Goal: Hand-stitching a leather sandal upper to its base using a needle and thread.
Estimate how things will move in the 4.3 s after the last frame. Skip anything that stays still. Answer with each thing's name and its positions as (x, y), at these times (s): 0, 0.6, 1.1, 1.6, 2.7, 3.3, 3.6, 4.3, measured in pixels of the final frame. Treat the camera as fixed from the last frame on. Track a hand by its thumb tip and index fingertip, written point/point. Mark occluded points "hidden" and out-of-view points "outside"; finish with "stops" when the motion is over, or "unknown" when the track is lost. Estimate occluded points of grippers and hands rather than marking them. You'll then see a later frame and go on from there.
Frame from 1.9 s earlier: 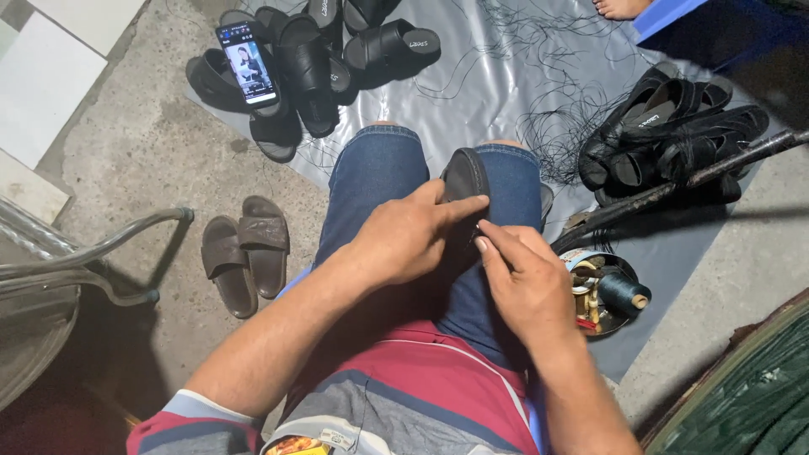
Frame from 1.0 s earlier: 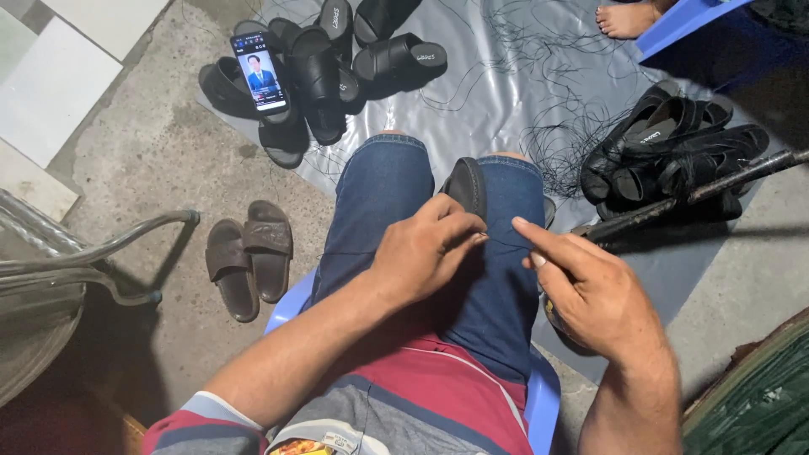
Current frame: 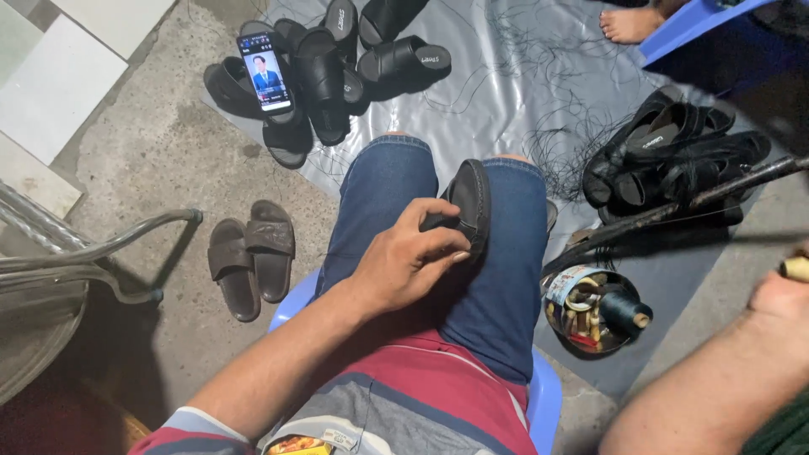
black leather sandal: (461, 221) (456, 237) (455, 236) (453, 232) (466, 224) (464, 224) (466, 220) (475, 217)
brass-collared stitching awl: (517, 260) (520, 247) (526, 241) (532, 238) (519, 249) (513, 247) (515, 246) (524, 242)
black stitching thread: (483, 252) (486, 232) (480, 224) (482, 221) hidden hidden hidden hidden
left hand: (457, 258)/(462, 250) (417, 195)/(435, 211) (456, 244)/(458, 219) (436, 226)/(459, 216) (468, 266)/(479, 209) (471, 266)/(478, 210) (474, 266)/(482, 209) (486, 264)/(492, 210)

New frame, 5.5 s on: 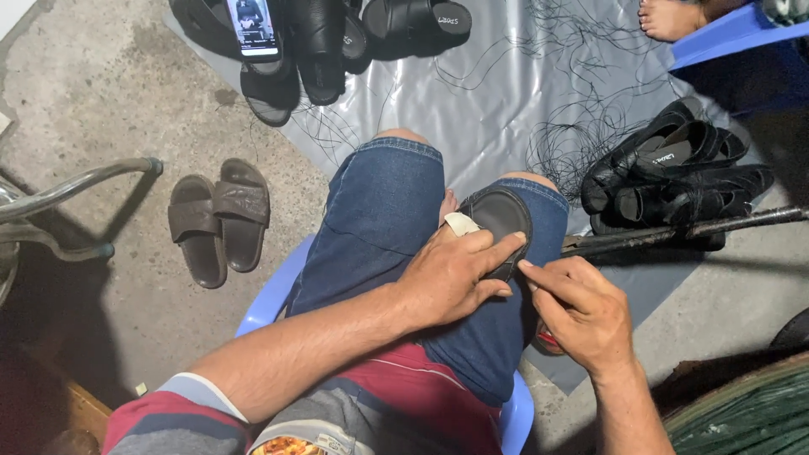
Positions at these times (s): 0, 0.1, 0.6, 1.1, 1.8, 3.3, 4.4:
black leather sandal: (490, 236) (490, 235) (494, 235) (501, 262) (489, 259) (481, 267) (494, 263)
brass-collared stitching awl: (538, 283) (538, 281) (543, 285) (556, 317) (537, 308) stops
left hand: (512, 290)/(528, 232) (512, 289)/(527, 230) (504, 291)/(520, 237) (502, 306)/(500, 306) (495, 308)/(508, 238) (439, 274)/(437, 264) (469, 284)/(528, 259)
right hand: (535, 280)/(525, 265) (535, 277)/(523, 263) (529, 275)/(522, 268) (537, 305)/(537, 299) (527, 310)/(520, 294) (516, 301)/(517, 281) (528, 319)/(516, 280)

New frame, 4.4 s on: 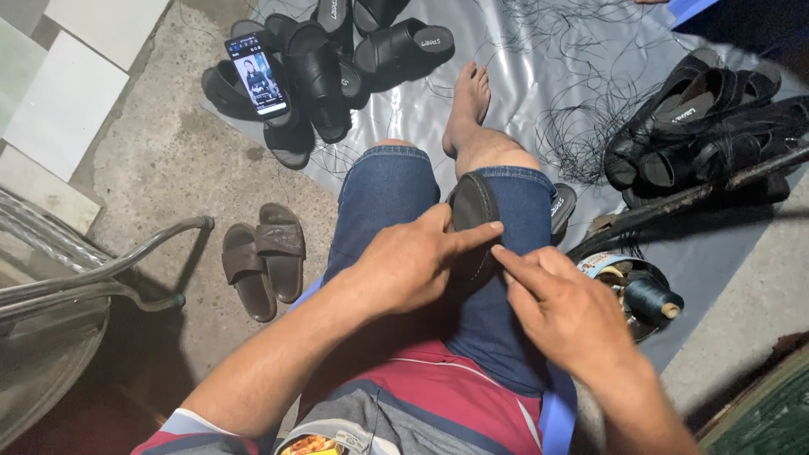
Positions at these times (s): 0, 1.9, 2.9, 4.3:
black leather sandal: (468, 234) (463, 237) (456, 240) (444, 251)
brass-collared stitching awl: (516, 270) hidden (527, 258) (563, 249)
black stitching thread: hidden hidden (479, 247) (375, 240)
left hand: (449, 258)/(498, 225) (452, 280)/(460, 269) (457, 287)/(446, 228) (186, 228)/(185, 226)
right hand: (515, 284)/(498, 249) (751, 261)/(731, 249) (493, 244)/(487, 238) (563, 258)/(550, 226)

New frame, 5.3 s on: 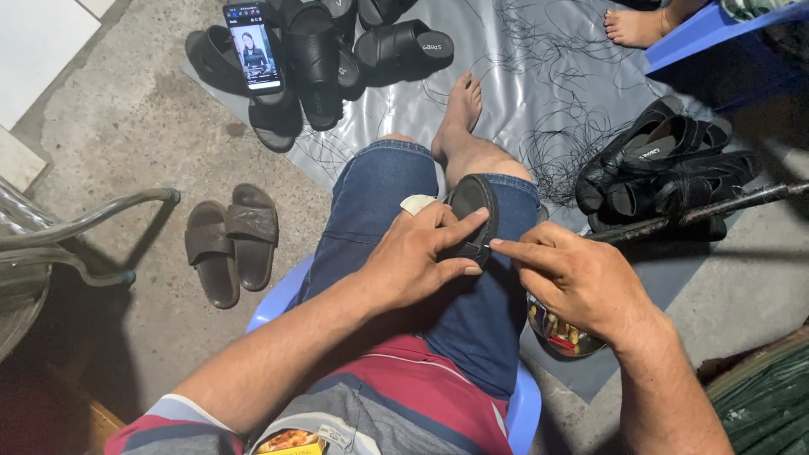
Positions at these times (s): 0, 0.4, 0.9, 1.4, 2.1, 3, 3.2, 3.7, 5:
black leather sandal: (468, 231) (471, 232) (481, 229) (481, 220) (482, 220) (476, 227) (474, 234) (488, 238) (465, 249)
brass-collared stitching awl: (516, 255) (519, 256) (532, 255) (525, 251) (524, 251) (517, 254) (519, 258) (521, 262) (562, 276)
left hand: (477, 271)/(487, 216) (479, 272)/(491, 218) (498, 268)/(506, 217) (495, 259)/(503, 212) (495, 256)/(502, 212) (471, 263)/(476, 237) (465, 259)/(472, 252) (489, 282)/(485, 273) (455, 234)/(467, 218)
right hand: (528, 272)/(494, 242) (529, 273)/(497, 243) (536, 263)/(514, 245) (524, 253)/(510, 239) (521, 253)/(509, 238) (511, 257)/(499, 243) (511, 259)/(499, 245) (515, 265)/(502, 250) (519, 288)/(524, 239)

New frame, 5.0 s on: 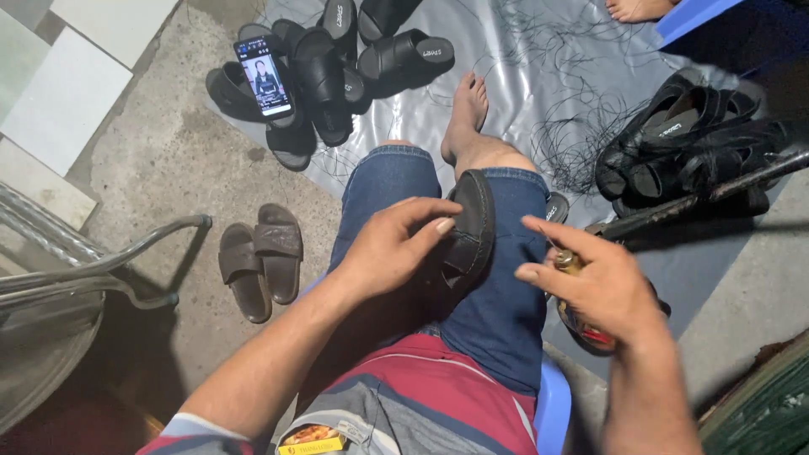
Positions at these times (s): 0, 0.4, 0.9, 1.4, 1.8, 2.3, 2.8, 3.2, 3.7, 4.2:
black leather sandal: (461, 240) (457, 242) (461, 230) (458, 241) (459, 243) (455, 237) (461, 238) (457, 228) (442, 246) (462, 225)
brass-collared stitching awl: (565, 260) (547, 247) (505, 264) (632, 253) (524, 280) (533, 250) (533, 251) (513, 261) (520, 245) (510, 245)
black stitching thread: (499, 239) (498, 237) (466, 259) (476, 265) (485, 269) (487, 242) (491, 235) (468, 258) hidden hidden
left hand: (449, 226)/(461, 211) (437, 246)/(443, 210) (465, 275)/(473, 234) (426, 256)/(436, 250) (428, 259)/(426, 265) (450, 247)/(454, 222) (451, 242)/(472, 227) (464, 273)/(477, 243) (348, 219)/(354, 194) (474, 258)/(473, 207)
right hand: (522, 275)/(525, 227) (516, 242)/(510, 245) (476, 264)/(469, 251) (630, 233)/(637, 199) (495, 276)/(491, 271) (507, 245)/(500, 238) (502, 237)/(494, 232) (485, 258)/(478, 255) (524, 267)/(496, 234) (525, 262)/(491, 234)

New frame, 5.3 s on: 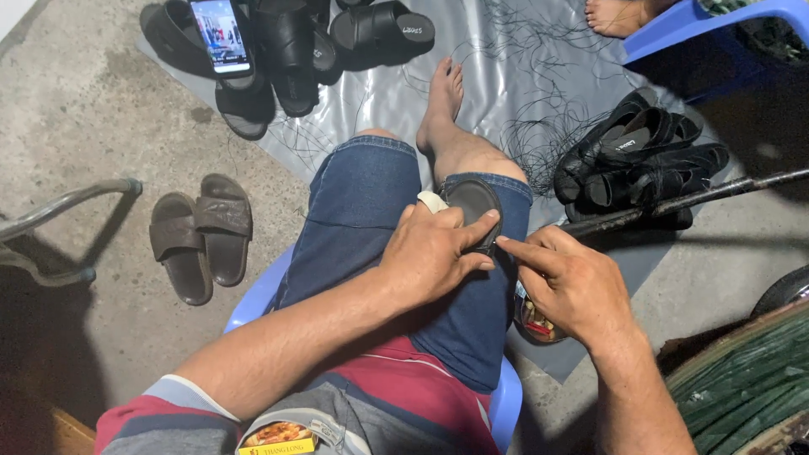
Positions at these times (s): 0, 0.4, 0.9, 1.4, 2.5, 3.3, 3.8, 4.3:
black leather sandal: (469, 225) (468, 223) (469, 221) (470, 224) (462, 228) (464, 240) (448, 247) (446, 246)
brass-collared stitching awl: (521, 257) (516, 255) (516, 252) (514, 255) (504, 258) (505, 262) (494, 259) (495, 258)
black stitching thread: hidden hidden hidden hidden hidden (473, 248) (452, 244) (451, 245)
left hand: (490, 263)/(494, 217) (487, 261)/(490, 216) (488, 258)/(490, 214) (489, 258)/(490, 214) (474, 268)/(475, 196) (457, 260)/(462, 254) (436, 263)/(438, 241) (428, 258)/(430, 246)
right hand: (524, 263)/(502, 246) (517, 260)/(499, 243) (513, 254)/(501, 241) (513, 258)/(501, 241) (500, 259)/(489, 241) (495, 267)/(482, 251) (486, 262)/(473, 245) (485, 259)/(475, 244)

